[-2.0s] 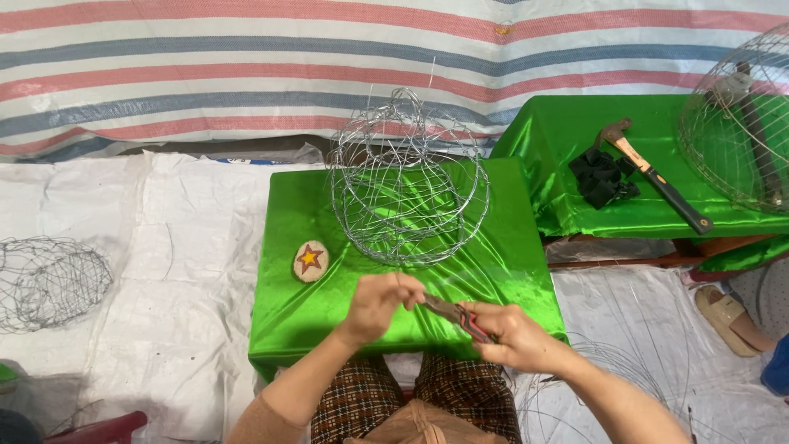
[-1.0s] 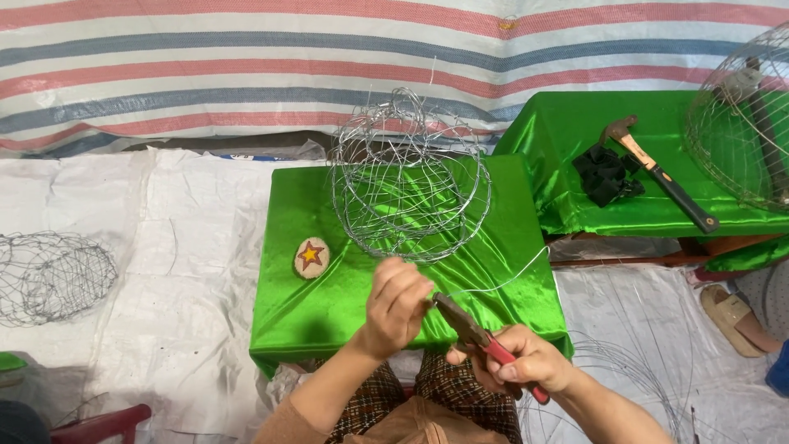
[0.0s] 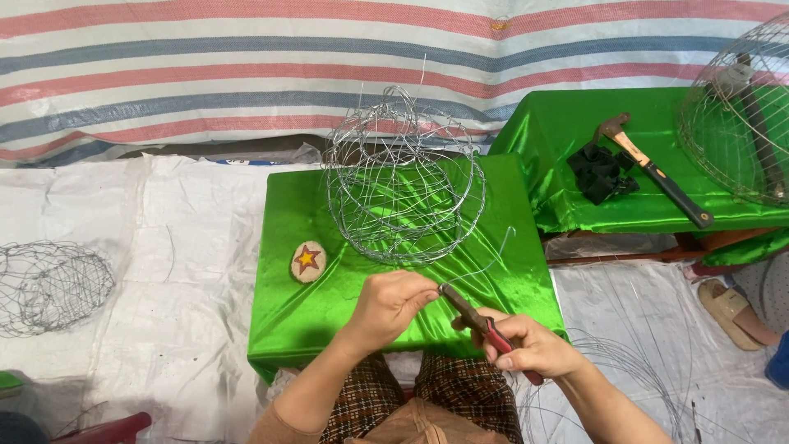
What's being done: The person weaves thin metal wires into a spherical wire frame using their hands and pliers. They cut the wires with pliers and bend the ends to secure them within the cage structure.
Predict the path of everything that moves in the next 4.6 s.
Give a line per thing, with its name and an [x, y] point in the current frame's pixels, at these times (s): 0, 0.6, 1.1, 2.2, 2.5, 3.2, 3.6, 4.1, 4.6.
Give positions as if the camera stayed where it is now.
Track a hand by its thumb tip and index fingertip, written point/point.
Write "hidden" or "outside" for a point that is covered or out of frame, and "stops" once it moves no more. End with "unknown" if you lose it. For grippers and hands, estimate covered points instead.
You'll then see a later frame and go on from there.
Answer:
red-handled pliers: [481, 324] [476, 331] [473, 323] [467, 303] [456, 304] [462, 302] [497, 268] [484, 268] [487, 274]
short piece of thin wire: [466, 276] [437, 294] [436, 297] [357, 296] [423, 261] [414, 267] [386, 254] [385, 260] [424, 257]
left hand: [435, 294]/[439, 297] [437, 298]/[434, 315] [439, 298]/[432, 316] [416, 269]/[425, 265] [418, 272]/[424, 266] [413, 273]/[418, 277] [377, 266]/[388, 257] [373, 272]/[383, 272] [409, 302]/[407, 291]
right hand: [497, 367]/[491, 364] [490, 370]/[481, 361] [483, 361]/[501, 365] [470, 340]/[477, 336] [459, 340]/[467, 346] [462, 337]/[464, 339] [488, 292]/[498, 286] [482, 278]/[488, 270] [430, 260]/[426, 256]

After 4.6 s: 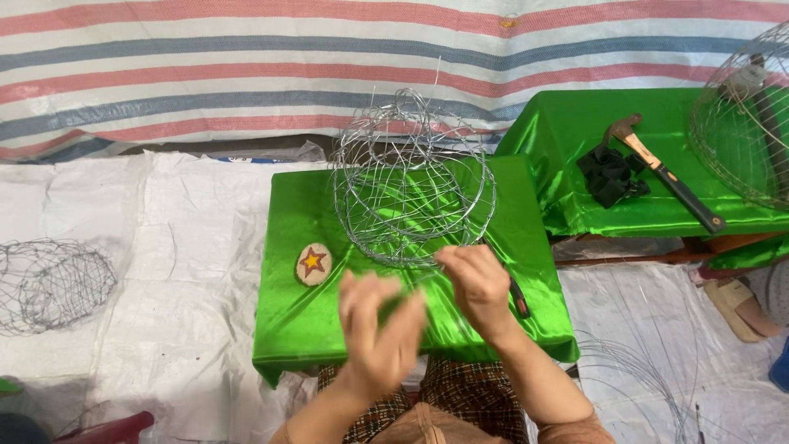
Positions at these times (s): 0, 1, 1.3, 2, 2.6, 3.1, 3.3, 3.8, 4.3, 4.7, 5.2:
short piece of thin wire: [435, 257] [420, 201] [370, 200] [389, 288] [414, 261] [417, 254] [418, 256] [432, 286] [432, 288] [398, 288] [412, 288]
left hand: [422, 303]/[421, 292] [423, 209]/[423, 191] [429, 211]/[425, 205] [384, 290]/[389, 285] [405, 264]/[410, 265] [410, 270]/[417, 267] [416, 275]/[422, 270] [408, 255]/[412, 245] [414, 220]/[418, 222] [403, 205]/[407, 209] [401, 202]/[407, 204]
right hand: [441, 259]/[437, 256] [420, 226]/[422, 224] [419, 224]/[421, 225] [400, 260]/[398, 257] [427, 242]/[428, 234] [427, 241]/[421, 228] [419, 240]/[417, 222] [421, 245]/[418, 231] [415, 248]/[410, 228] [412, 259]/[410, 239] [402, 251]/[414, 232]

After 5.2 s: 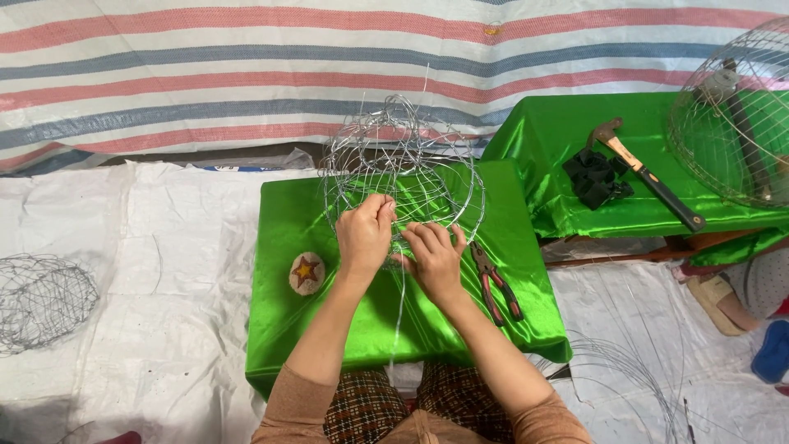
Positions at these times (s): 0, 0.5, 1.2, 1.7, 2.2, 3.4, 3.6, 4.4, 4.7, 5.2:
short piece of thin wire: [402, 289] [426, 298] [405, 238] [409, 241] [410, 278] [406, 291] [399, 289] [400, 271] [414, 271] [417, 284]
left hand: [389, 203]/[395, 205] [406, 238]/[406, 228] [400, 232]/[402, 231] [403, 238]/[406, 236] [398, 269]/[410, 252] [418, 272]/[420, 262] [417, 272]/[419, 260] [400, 267]/[412, 259] [407, 275]/[404, 247] [406, 261]/[420, 247]
right hand: [392, 252]/[403, 233] [399, 246]/[405, 239] [403, 259]/[409, 246] [410, 236]/[418, 240] [407, 231]/[414, 236] [413, 237]/[416, 238] [417, 236]/[422, 239] [422, 245]/[422, 243] [426, 253]/[425, 254] [428, 258]/[429, 257]

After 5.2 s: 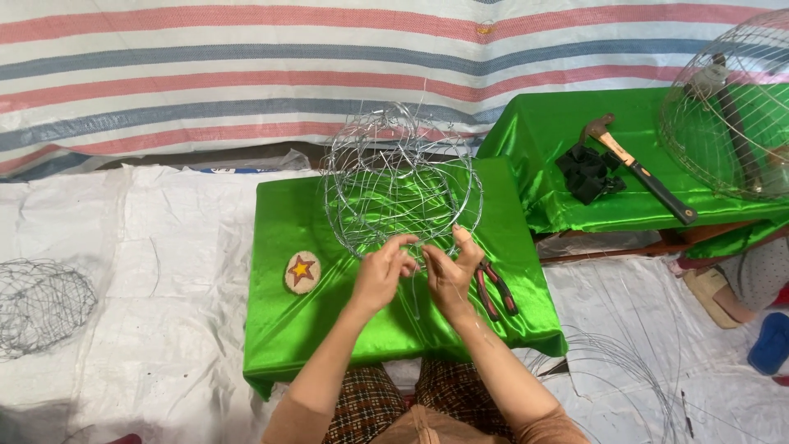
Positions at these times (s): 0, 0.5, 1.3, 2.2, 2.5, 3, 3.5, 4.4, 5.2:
short piece of thin wire: [414, 274] [410, 250] [414, 245] [420, 245] [406, 250] [405, 295] [405, 297] [404, 282] [446, 327]
spherical wire frame: [403, 185] [405, 183] [400, 184] [402, 189] [404, 190] [398, 200] stops
left hand: [403, 251]/[416, 237] [406, 226]/[406, 222] [396, 225]/[404, 205] [416, 225]/[425, 200] [402, 230]/[413, 212] [397, 281]/[405, 268] [399, 291]/[402, 283] [400, 288]/[412, 285] [437, 319]/[448, 322]
right hand: [424, 248]/[426, 247] [410, 254]/[412, 259] [421, 270]/[422, 274] [399, 261]/[394, 256] [399, 266]/[398, 261] [410, 308]/[407, 313] [412, 314]/[403, 311] [409, 259]/[399, 259] [479, 249]/[463, 244]

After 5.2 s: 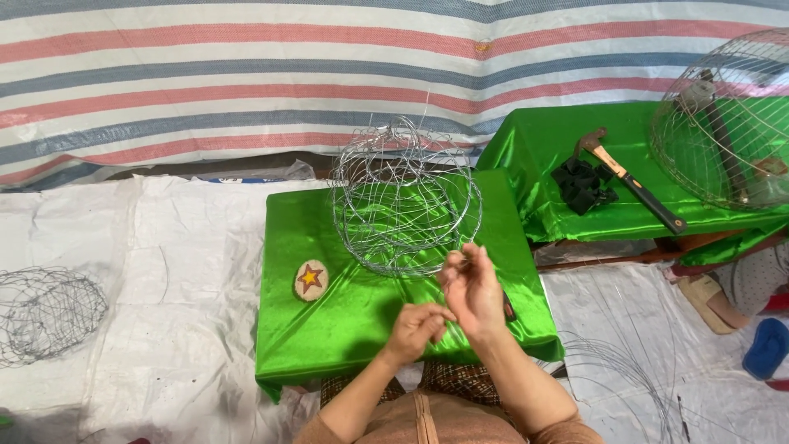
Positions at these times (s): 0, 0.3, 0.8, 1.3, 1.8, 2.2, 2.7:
short piece of thin wire: [451, 326] [477, 348] [463, 328] [454, 315] [439, 376] [451, 341] [448, 333]
left hand: [442, 318]/[453, 321] [460, 338]/[467, 345] [452, 330]/[455, 328] [447, 331]/[455, 331] [458, 375]/[447, 385] [444, 348]/[448, 359] [428, 323]/[433, 330]
right hand: [484, 249]/[468, 245] [461, 263]/[441, 276] [510, 262]/[475, 270] [490, 287]/[472, 289] [454, 362]/[460, 380] [481, 309]/[480, 334] [511, 322]/[508, 346]

